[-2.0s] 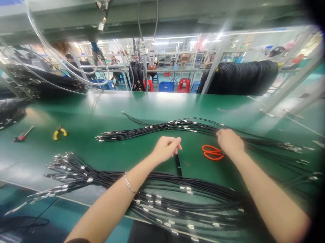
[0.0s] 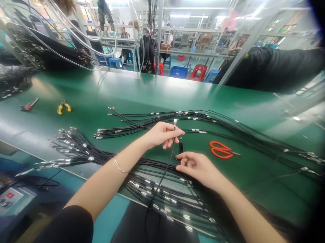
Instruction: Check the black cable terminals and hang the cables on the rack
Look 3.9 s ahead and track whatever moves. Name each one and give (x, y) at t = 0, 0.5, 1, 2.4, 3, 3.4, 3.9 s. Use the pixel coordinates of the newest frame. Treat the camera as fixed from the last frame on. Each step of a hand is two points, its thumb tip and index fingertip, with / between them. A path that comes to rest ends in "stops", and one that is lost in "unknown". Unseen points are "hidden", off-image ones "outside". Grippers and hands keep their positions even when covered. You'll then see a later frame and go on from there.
black cable with metal terminals: (164, 175) (164, 175) (165, 177) (173, 188) (175, 190) stops
left hand: (184, 133)/(185, 135) (189, 139)/(181, 143) (193, 141)/(193, 144) (203, 163)/(202, 169) (204, 165)/(204, 171) (205, 168)/(206, 173) (205, 168)/(207, 174)
right hand: (176, 166)/(176, 160) (186, 159)/(184, 149) (185, 158)/(181, 161) (199, 143)/(205, 160) (195, 145)/(202, 161) stops

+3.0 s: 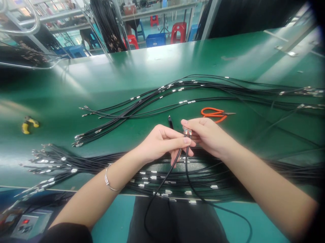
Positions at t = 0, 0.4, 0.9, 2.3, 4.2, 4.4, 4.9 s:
black cable with metal terminals: (183, 102) (183, 102) (183, 102) (183, 102) (183, 102) (184, 102) (260, 28)
left hand: (192, 141)/(195, 147) (193, 144)/(197, 148) (194, 145)/(198, 150) (194, 144)/(197, 148) (133, 120)/(135, 129) (178, 119)/(175, 125) (126, 93)/(143, 97)
right hand: (179, 121)/(192, 136) (180, 121)/(192, 137) (181, 121)/(192, 137) (180, 122)/(191, 138) (231, 96)/(225, 94) (212, 97)/(209, 100) (315, 36)/(296, 38)

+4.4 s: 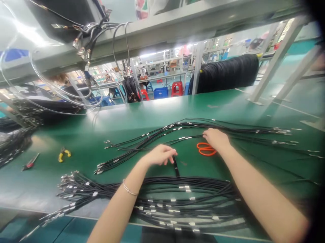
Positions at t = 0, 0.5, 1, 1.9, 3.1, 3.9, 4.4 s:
black cable with metal terminals: (183, 138) (206, 107) (163, 192) (163, 190) (167, 193) (171, 191) (172, 192)
left hand: (177, 150)/(177, 156) (141, 131)/(153, 134) (173, 164)/(178, 166) (173, 153)/(173, 154) (191, 171)/(185, 174) (192, 172)/(195, 163) (193, 172)/(196, 163)
right hand: (204, 135)/(203, 136) (237, 108)/(233, 107) unknown

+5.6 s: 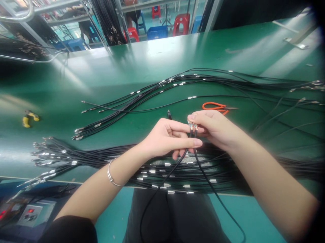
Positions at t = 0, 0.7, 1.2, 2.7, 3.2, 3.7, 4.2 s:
black cable with metal terminals: (172, 172) (171, 172) (161, 170) stops
slim black utility knife: (169, 115) (169, 115) (175, 136) (236, 110) stops
left hand: (205, 147)/(207, 128) (205, 147)/(207, 129) (193, 126)/(185, 126) (195, 129)/(195, 116) stops
right hand: (186, 117)/(201, 129) (186, 116)/(203, 129) (174, 127)/(178, 131) (206, 107)/(197, 104) (206, 108)/(198, 105) (202, 108)/(197, 106) (203, 107)/(197, 105)

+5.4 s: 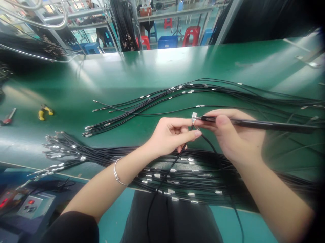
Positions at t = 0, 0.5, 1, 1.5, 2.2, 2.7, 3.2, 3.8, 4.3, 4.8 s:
black cable with metal terminals: (167, 174) (167, 174) (166, 174) (165, 173) (138, 185) (185, 140) hidden hidden hidden hidden
black cable with metal terminals: (200, 106) (200, 106) (200, 106) (200, 106) (200, 106) (200, 106) (200, 106) (286, 57) (159, 164) (153, 163)
slim black utility knife: (254, 124) (256, 124) (258, 124) (234, 119) (201, 124) stops
left hand: (206, 135)/(205, 122) (206, 135)/(205, 123) (205, 134)/(205, 123) (201, 130)/(201, 119) (136, 78)/(140, 88) (28, 138)/(29, 154) (102, 109)/(109, 112) (140, 93)/(152, 102) (176, 152)/(183, 150) (173, 121)/(169, 121)
right hand: (217, 117)/(210, 115) (216, 117)/(211, 115) (217, 117)/(212, 115) (210, 113)/(207, 108) (243, 115)/(230, 126) unknown

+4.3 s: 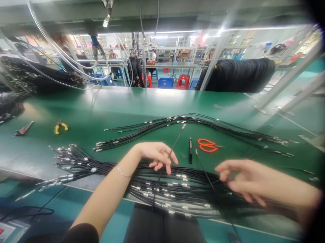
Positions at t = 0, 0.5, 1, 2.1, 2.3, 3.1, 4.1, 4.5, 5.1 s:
black cable with metal terminals: (160, 174) (155, 174) (162, 172) (161, 177) (162, 177) (163, 178) (163, 180) stops
left hand: (173, 164)/(178, 165) (171, 142)/(168, 142) (178, 146)/(178, 146) (179, 142)/(181, 146) (180, 142)/(183, 146) (188, 153)/(190, 159) (189, 154)/(193, 160) stops
right hand: (230, 186)/(220, 174) (188, 156)/(184, 156) (177, 157)/(180, 160) (172, 158)/(177, 163) (171, 159)/(176, 163) (186, 141)/(195, 153) (183, 142)/(190, 154) stops

